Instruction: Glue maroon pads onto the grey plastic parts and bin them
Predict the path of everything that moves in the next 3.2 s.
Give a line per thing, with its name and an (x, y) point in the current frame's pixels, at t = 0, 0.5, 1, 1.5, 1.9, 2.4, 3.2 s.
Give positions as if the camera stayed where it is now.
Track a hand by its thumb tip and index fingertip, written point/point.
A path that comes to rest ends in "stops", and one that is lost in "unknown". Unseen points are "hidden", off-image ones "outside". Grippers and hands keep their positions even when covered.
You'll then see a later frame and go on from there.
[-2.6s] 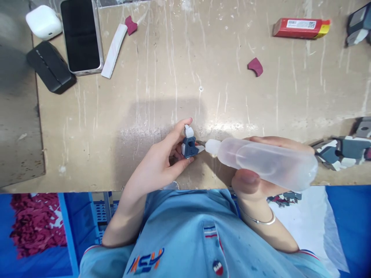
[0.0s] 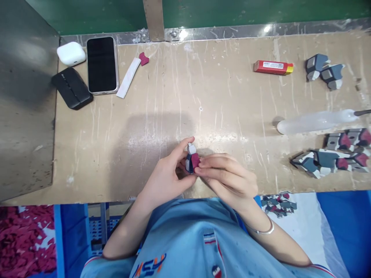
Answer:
grey and white plastic part: (191, 160) (191, 159) (189, 156) (189, 158) (201, 156) (206, 168) (209, 173)
maroon pad: (195, 161) (195, 160) (190, 159) (189, 159) (199, 161) (202, 165) (207, 172)
left hand: (195, 174)/(197, 140) (194, 174)/(196, 140) (199, 174)/(192, 135) (195, 165)/(187, 136) (201, 164)/(203, 152) (206, 172)/(208, 164) (217, 184)/(204, 154)
right hand: (200, 173)/(192, 174) (199, 170)/(192, 175) (199, 170)/(188, 171) (195, 168)/(196, 165) (199, 171)/(214, 155) (205, 171)/(205, 163) (205, 183)/(204, 165)

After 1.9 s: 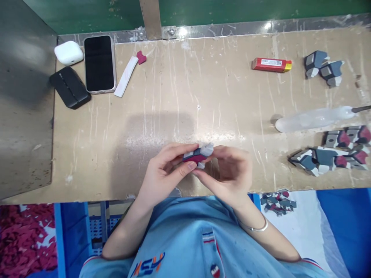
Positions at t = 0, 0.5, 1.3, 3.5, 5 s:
grey and white plastic part: (198, 154) (202, 166) (205, 171) hidden hidden
maroon pad: (195, 159) (198, 163) (204, 171) hidden hidden
bunch of grey parts with maroon pads: (333, 151) (333, 151) (333, 151) (333, 151) (342, 147)
left hand: (198, 163)/(200, 150) (202, 171)/(204, 162) (212, 181)/(201, 153) (169, 144)/(165, 168) (274, 178)/(291, 171)
right hand: (195, 169)/(210, 153) (202, 169)/(201, 162) (201, 182)/(199, 163) (326, 153)/(341, 144) (333, 120)/(326, 116)

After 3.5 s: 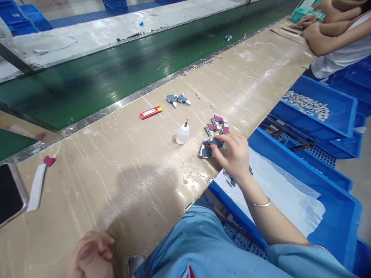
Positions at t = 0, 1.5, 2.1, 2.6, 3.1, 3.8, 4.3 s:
bunch of grey parts with maroon pads: (214, 137) (212, 137) (225, 136) (230, 128) (239, 125) (281, 156) (245, 172)
left hand: (84, 237)/(102, 255) (202, 180)/(207, 166) (230, 150)/(222, 120) (230, 141)/(220, 126) (228, 134)/(221, 130) (263, 187)/(253, 180) (241, 181)/(237, 171)
right hand: (208, 146)/(209, 138) (207, 121)/(204, 119) (217, 125)/(216, 124) (222, 116)/(224, 117) (235, 114)/(229, 116) (258, 132)/(256, 130) (238, 173)/(240, 165)

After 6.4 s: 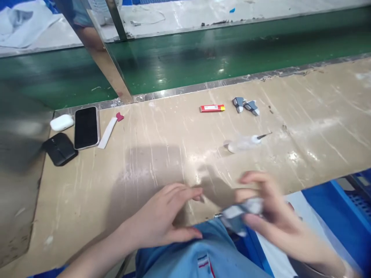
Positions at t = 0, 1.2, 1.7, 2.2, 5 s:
clear plastic glue bottle: (243, 144) hidden (209, 191) (209, 194) hidden
grey and white plastic part: (239, 215) (166, 191) (167, 191) stops
left hand: (201, 233)/(204, 192) (177, 197)/(167, 173) (177, 199)/(168, 172) (176, 199)/(169, 173) (175, 202)/(169, 174)

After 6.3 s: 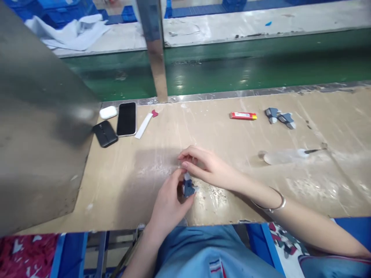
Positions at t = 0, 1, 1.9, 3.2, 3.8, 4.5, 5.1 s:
grey and white plastic part: (188, 186) (155, 185) (155, 185) (155, 185) (160, 187) (196, 185) (193, 184)
handful of maroon pads: hidden hidden (84, 207) (218, 146) stops
maroon pad: hidden hidden hidden (239, 164) (233, 178) (203, 181) (195, 183)

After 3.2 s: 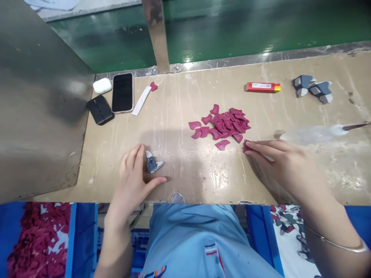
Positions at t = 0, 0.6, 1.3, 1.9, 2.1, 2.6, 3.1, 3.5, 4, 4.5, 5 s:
grey and white plastic part: (152, 163) (156, 167) (195, 166) (192, 164) (192, 164) (193, 164) (192, 167) (192, 167) (192, 169) (193, 169) (199, 164)
maroon pad: (246, 146) (238, 160) (203, 162) (194, 163) (193, 164) (193, 165) (191, 168) (190, 168) (189, 170) (190, 170) (196, 166)
left hand: (163, 172)/(145, 144) (165, 167)/(152, 144) (197, 172)/(197, 142) (197, 173)/(197, 143) (196, 173)/(197, 144) (197, 174)/(192, 150) (198, 174)/(193, 150) (198, 173)/(192, 150) (198, 175)/(193, 153) (198, 175)/(196, 153) (202, 174)/(198, 158)
right hand: (247, 152)/(242, 149) (231, 163)/(235, 161) (207, 167)/(200, 168) (200, 174)/(187, 173) (198, 173)/(187, 171) (199, 175)/(194, 163) (198, 176)/(203, 168) (198, 176)/(206, 175) (199, 178)/(204, 180) (200, 178)/(206, 180) (203, 176)/(212, 175)

